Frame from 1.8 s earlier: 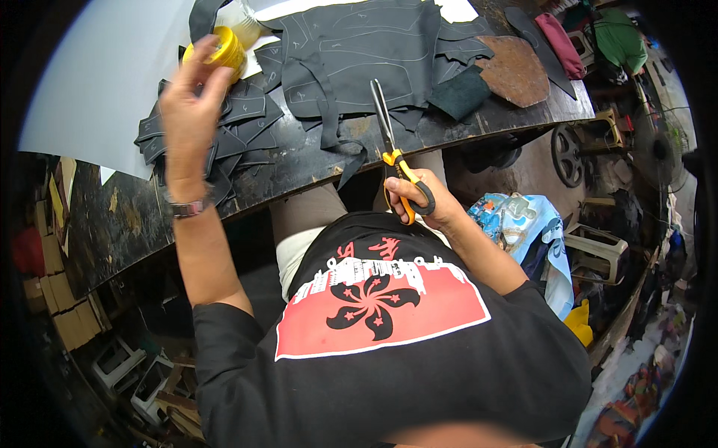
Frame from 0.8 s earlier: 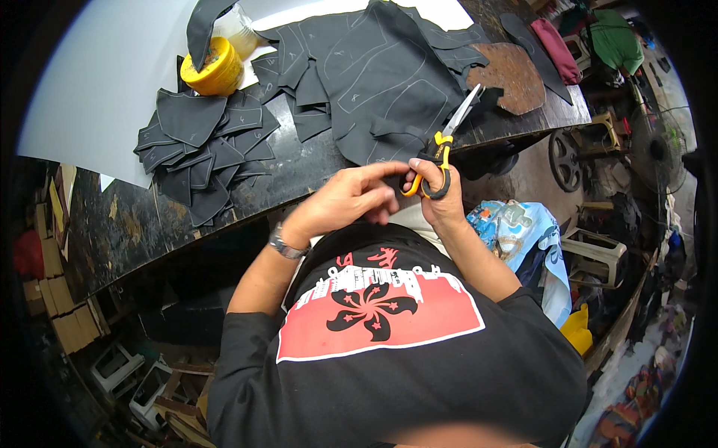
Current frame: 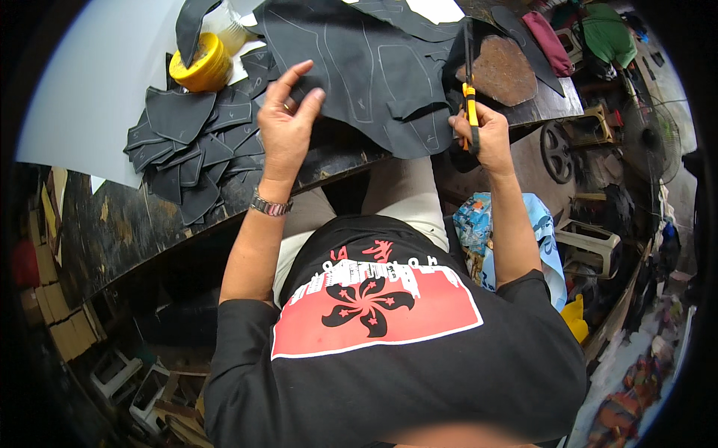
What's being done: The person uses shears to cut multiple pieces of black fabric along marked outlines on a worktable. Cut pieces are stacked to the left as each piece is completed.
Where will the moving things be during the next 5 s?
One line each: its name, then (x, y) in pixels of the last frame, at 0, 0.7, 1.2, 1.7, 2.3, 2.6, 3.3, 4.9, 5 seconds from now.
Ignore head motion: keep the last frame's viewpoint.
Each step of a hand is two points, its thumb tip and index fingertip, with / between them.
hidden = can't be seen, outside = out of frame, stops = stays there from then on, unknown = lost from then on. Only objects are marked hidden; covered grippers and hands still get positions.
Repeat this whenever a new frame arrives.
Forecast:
yellow and black shears: (469, 94) (417, 203) (406, 194) (410, 189) (403, 198) (403, 199) (388, 188) (367, 184) (367, 179)
large black fabric sheet with marked outlines: (365, 73) (351, 89) (348, 104) (344, 97) (346, 108) (348, 108) (346, 118) (340, 129) (339, 124)
left hand: (326, 93)/(312, 62) (367, 136)/(365, 105) (367, 154)/(351, 117) (307, 113)/(290, 82) (358, 154)/(334, 106) (357, 155)/(333, 107) (355, 169)/(319, 113) (318, 160)/(284, 117) (318, 159)/(283, 115)
right hand: (450, 120)/(459, 127) (421, 226)/(421, 232) (406, 222)/(413, 226) (423, 214)/(415, 222) (400, 223)/(413, 230) (396, 228)/(412, 235) (383, 215)/(400, 227) (362, 211)/(385, 222) (361, 210)/(386, 221)

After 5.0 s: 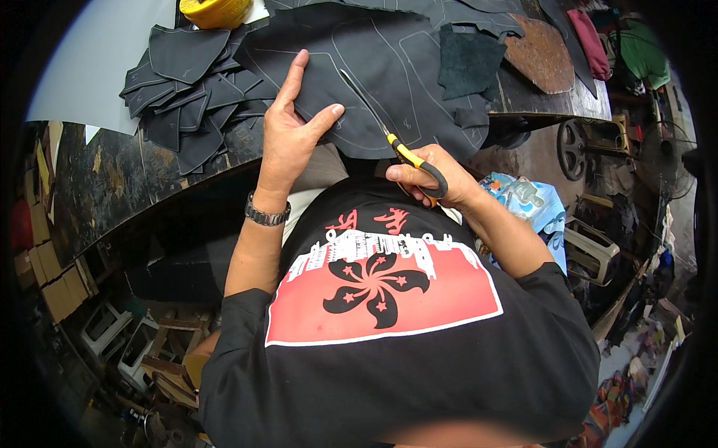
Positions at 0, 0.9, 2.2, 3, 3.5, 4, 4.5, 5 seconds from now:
yellow and black shears: (394, 140) (383, 147) outside (408, 137) (413, 142) (409, 127) (408, 115) (408, 112)
large black fabric sheet with marked outlines: (370, 76) (365, 80) outside (304, 32) stops
left hand: (342, 110)/(308, 59) (329, 101)/(295, 49) unknown
right hand: (384, 173)/(407, 189) (359, 155)/(379, 186) outside/(431, 25) (413, 162)/(414, 178) (409, 170)/(424, 183) (407, 154)/(417, 171) (404, 139)/(411, 157) (401, 136)/(412, 158)

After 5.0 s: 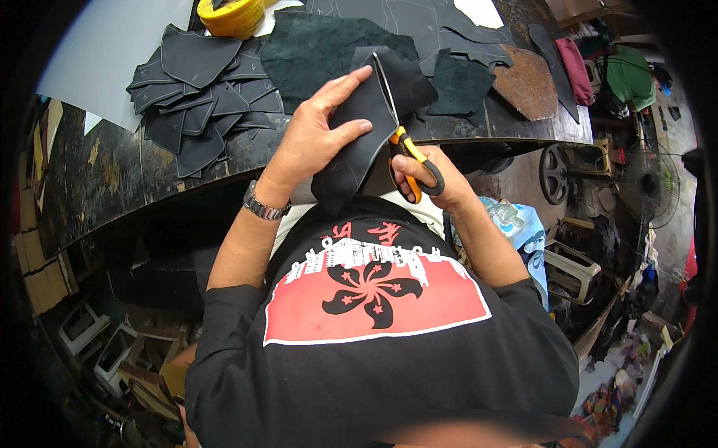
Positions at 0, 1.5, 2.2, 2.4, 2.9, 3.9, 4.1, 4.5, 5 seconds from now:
yellow and black shears: (399, 134) (458, 87) (418, 114) (394, 150) (386, 152) (382, 152) (385, 157) (385, 148) (383, 156)
pointed black fabric piece: (361, 129) (390, 127) (346, 81) (305, 70) (298, 71) (313, 77) (312, 77) (328, 84) (328, 90)
left hand: (370, 127)/(369, 71) (372, 113)/(400, 96) (366, 101)/(358, 69) (330, 81)/(312, 45) (339, 98)/(312, 50) (344, 110)/(320, 51) (343, 109)/(318, 49) (357, 124)/(334, 58) (349, 118)/(331, 62)
right hand: (392, 156)/(401, 178) (427, 115)/(424, 118) (395, 150)/(395, 154) (390, 181)/(387, 181) (381, 183)/(387, 188) (377, 180)/(386, 192) (377, 188)/(391, 197) (375, 177)/(386, 191) (374, 185)/(391, 199)

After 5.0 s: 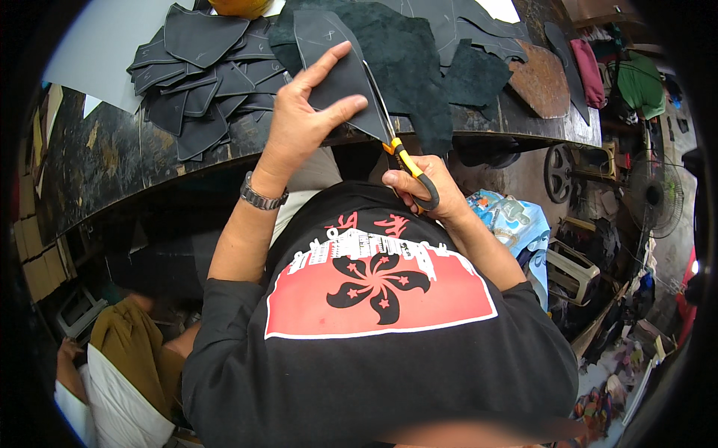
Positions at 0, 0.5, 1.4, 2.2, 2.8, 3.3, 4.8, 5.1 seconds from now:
yellow and black shears: (394, 144) (398, 136) (397, 133) (394, 132) (399, 123) (402, 126) (410, 142) (419, 153)
pointed black fabric piece: (340, 74) (350, 78) (356, 91) (359, 113) (362, 125) (362, 138) (349, 160) (349, 162)
left hand: (361, 103)/(344, 45) (357, 97)/(336, 35) (362, 111)/(347, 47) (364, 102)/(351, 49) (371, 120)/(364, 62) (372, 128)/(373, 72) (357, 148)/(381, 99) (357, 155)/(380, 110)
right hand: (383, 174)/(400, 190) (382, 160)/(394, 177) (387, 161)/(388, 174) (381, 159)/(389, 176) (385, 148)/(389, 160) (389, 152)/(391, 165) (406, 172)/(417, 184) (413, 180)/(431, 195)

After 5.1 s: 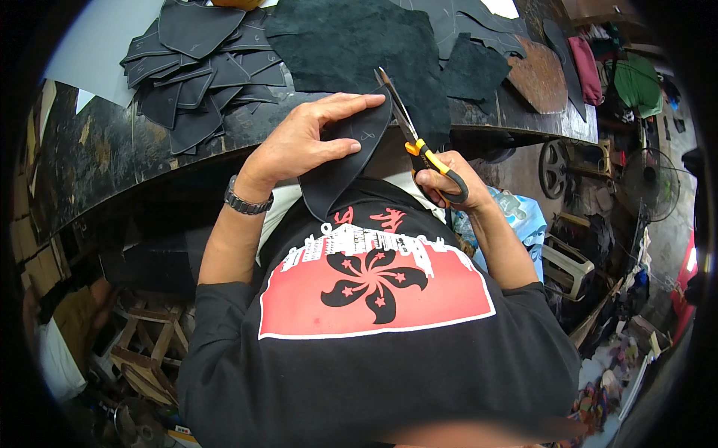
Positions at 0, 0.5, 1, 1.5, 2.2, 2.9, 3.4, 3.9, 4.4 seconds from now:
yellow and black shears: (416, 147) (451, 109) (518, 74) (506, 70) (510, 71) (510, 57) (494, 25) (554, 79) (453, 111)
large black fabric sheet with marked outlines: (355, 49) (355, 49) (355, 49) (355, 49) (374, 46) (353, 30) (362, 44) (367, 50) (367, 59)
pointed black fabric piece: (347, 155) (278, 120) (157, 40) (165, 36) stops
small dark green fabric scrap: (475, 69) (475, 69) (475, 69) (475, 69) (475, 69) (475, 69) (480, 64) (502, 79) (502, 79)
left hand: (354, 148)/(378, 102) (289, 104)/(285, 45) (207, 35)/(188, 16) (359, 99)/(377, 63) (370, 90)/(381, 82) (301, 11)/outside (342, 46)/(332, 8) (344, 51)/(344, 23) (364, 77)/(365, 39)
right hand: (411, 174)/(428, 189) (429, 138)/(434, 141) (492, 71)/(491, 77) (480, 68)/(482, 77) (484, 69)/(483, 78) (479, 68)/(489, 67) (502, 43)/(506, 35) (525, 77)/(531, 79) (432, 131)/(431, 136)

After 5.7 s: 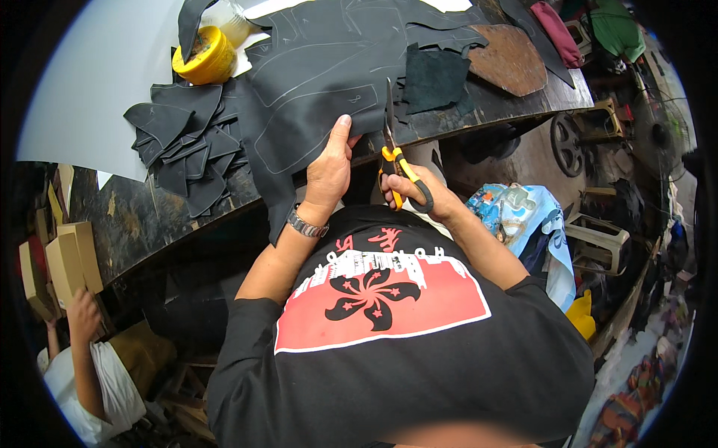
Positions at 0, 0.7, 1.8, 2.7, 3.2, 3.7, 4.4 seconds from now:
yellow and black shears: (392, 155) (391, 166) (395, 147) (414, 155) (384, 167) (387, 169) (391, 173)
large black fabric sheet with marked outlines: (316, 99) (315, 105) (323, 109) (328, 84) (330, 90) (336, 95) (335, 96)
left hand: (345, 120)/(347, 109) (340, 122)/(345, 114) (350, 135)/(355, 125) (340, 131)/(351, 127) (338, 127)/(295, 82) (353, 136)/(332, 96) (353, 138)/(334, 98)
right hand: (385, 179)/(384, 185) (379, 189)/(393, 203) (383, 170)/(391, 184) (417, 183)/(419, 198) (384, 190)/(396, 205) (383, 195)/(392, 204) (384, 200)/(403, 211)

